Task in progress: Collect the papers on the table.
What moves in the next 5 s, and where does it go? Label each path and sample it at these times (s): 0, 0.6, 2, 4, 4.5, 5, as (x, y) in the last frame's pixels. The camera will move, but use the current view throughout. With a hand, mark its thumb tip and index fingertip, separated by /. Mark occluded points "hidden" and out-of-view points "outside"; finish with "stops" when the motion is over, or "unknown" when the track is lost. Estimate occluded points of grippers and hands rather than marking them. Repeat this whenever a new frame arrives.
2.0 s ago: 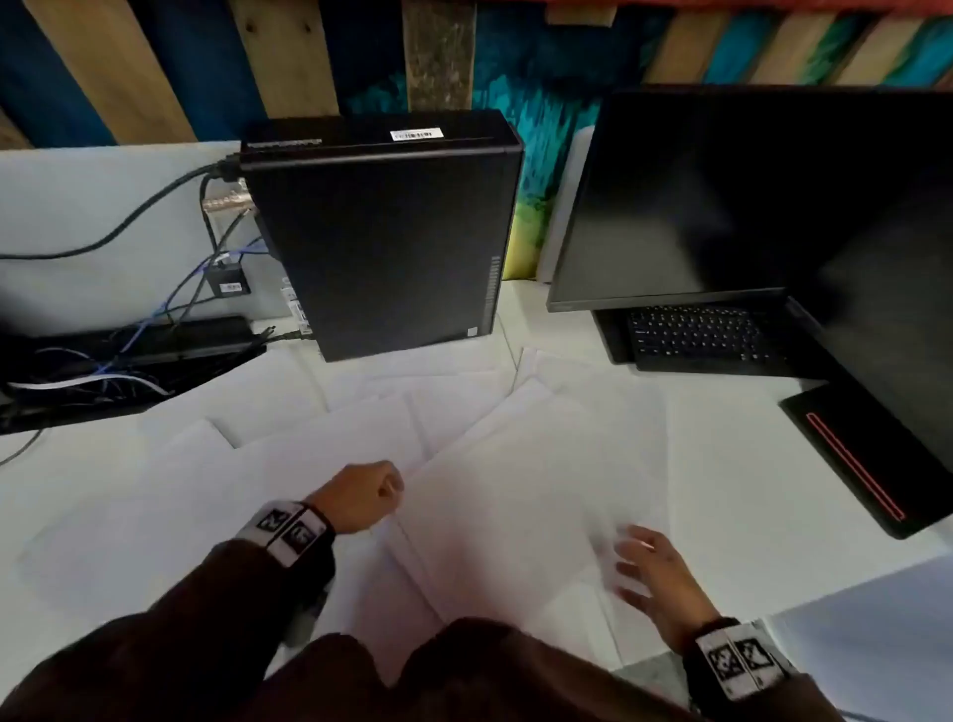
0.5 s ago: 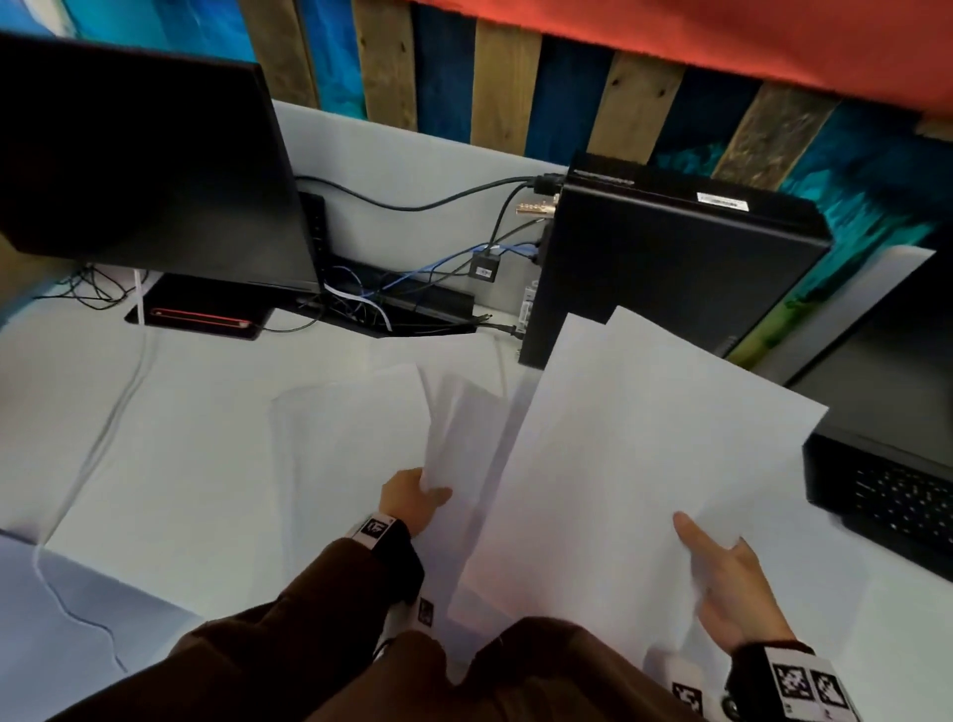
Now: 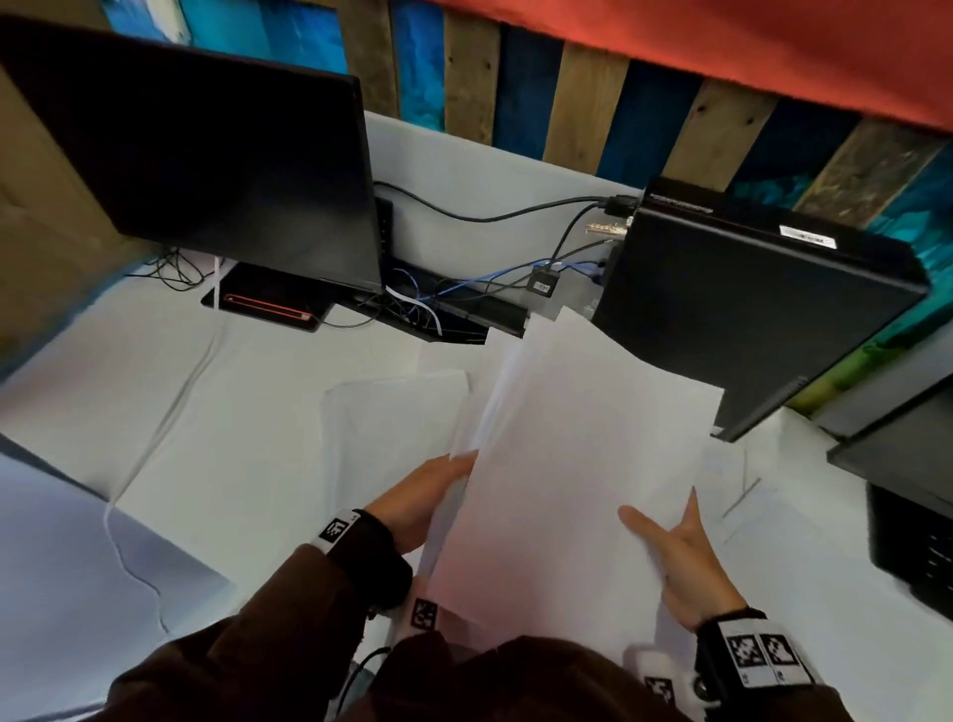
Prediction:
stack of white papers: (566, 484) (239, 479) (669, 516) hidden hidden hidden
left hand: (482, 454)/(508, 470) (182, 521)/(193, 510) (518, 452)/(499, 429) unknown
right hand: (622, 507)/(673, 472) (453, 495)/(501, 475) (680, 588)/(687, 576) unknown

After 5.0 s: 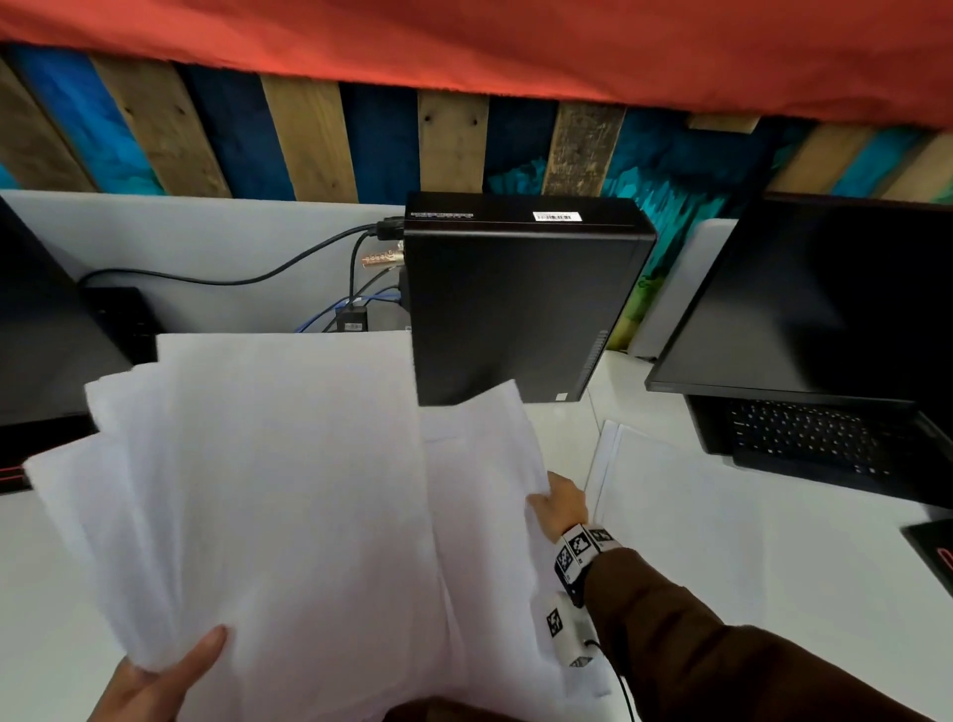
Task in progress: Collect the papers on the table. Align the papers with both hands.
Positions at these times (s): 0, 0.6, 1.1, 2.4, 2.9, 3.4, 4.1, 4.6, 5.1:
stack of white papers: hidden (524, 519) outside (568, 477) (538, 476) (507, 476) (497, 528) (483, 520) (479, 532)

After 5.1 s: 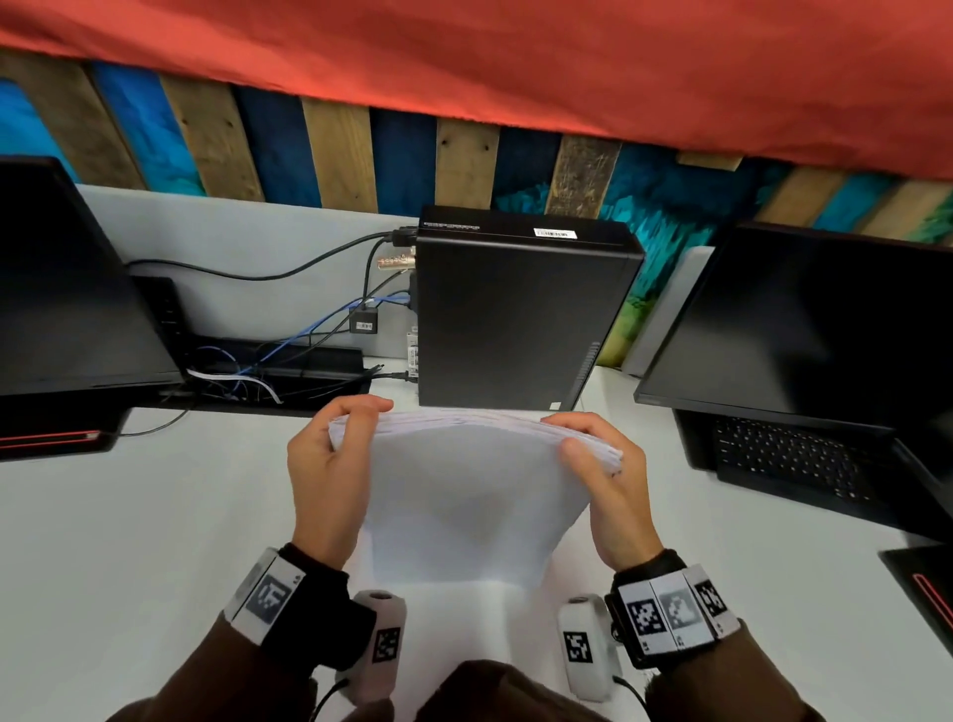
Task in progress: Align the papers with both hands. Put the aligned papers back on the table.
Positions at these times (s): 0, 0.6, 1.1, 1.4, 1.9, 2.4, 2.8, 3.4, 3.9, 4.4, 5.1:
stack of white papers: (465, 494) (430, 479) (462, 448) (454, 507) (468, 503) (459, 507) (466, 514) (447, 466) (481, 425) (475, 466) (478, 478)
left hand: (368, 402)/(393, 402) (369, 427)/(351, 446) (340, 461)/(340, 468) (370, 519)/(369, 501) (373, 502)/(373, 483) (340, 461)/(359, 471) (428, 465)/(397, 398) (388, 456)/(383, 474) (429, 469)/(427, 463) (431, 462)/(420, 449) (420, 449)/(409, 426)
right hand: (561, 442)/(544, 437) (550, 445)/(588, 375) (572, 473)/(566, 457) (552, 535)/(553, 513) (570, 519)/(577, 499) (602, 479)/(573, 493) (566, 501)/(562, 482) (529, 454)/(588, 414) (538, 464)/(528, 447) (532, 474)/(531, 462) (543, 452)/(554, 437)

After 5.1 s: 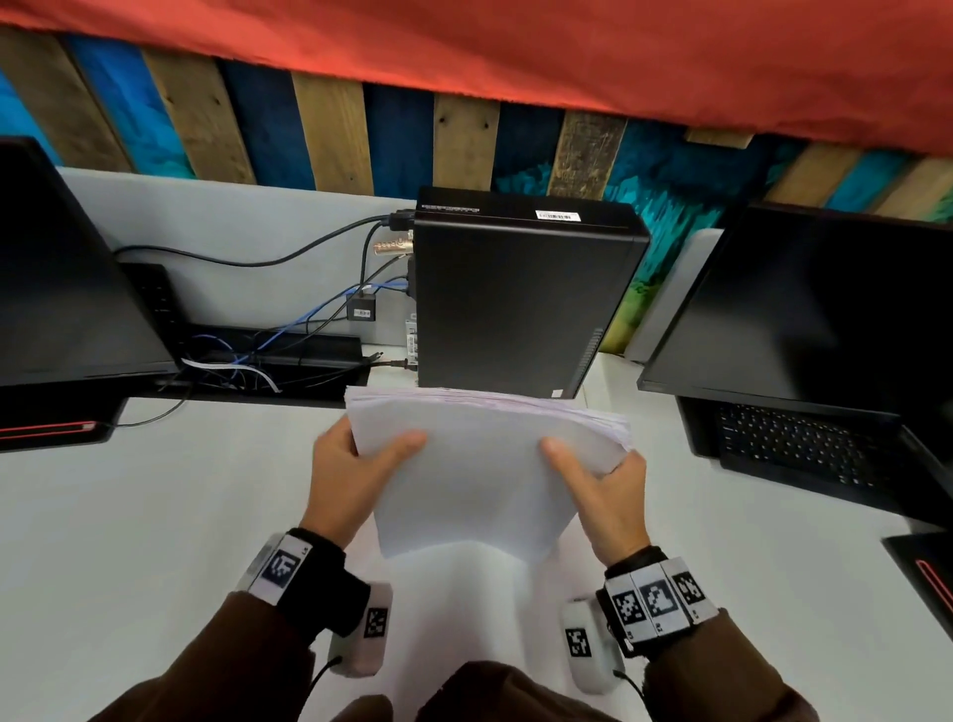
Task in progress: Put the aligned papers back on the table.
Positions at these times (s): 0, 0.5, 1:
stack of white papers: (479, 469) (407, 420) (235, 523)
left hand: (419, 440)/(409, 416) (323, 433)/(324, 425) (168, 511)/(160, 511)
right hand: (546, 442)/(556, 427) (456, 462)/(469, 482) (276, 531)/(280, 530)

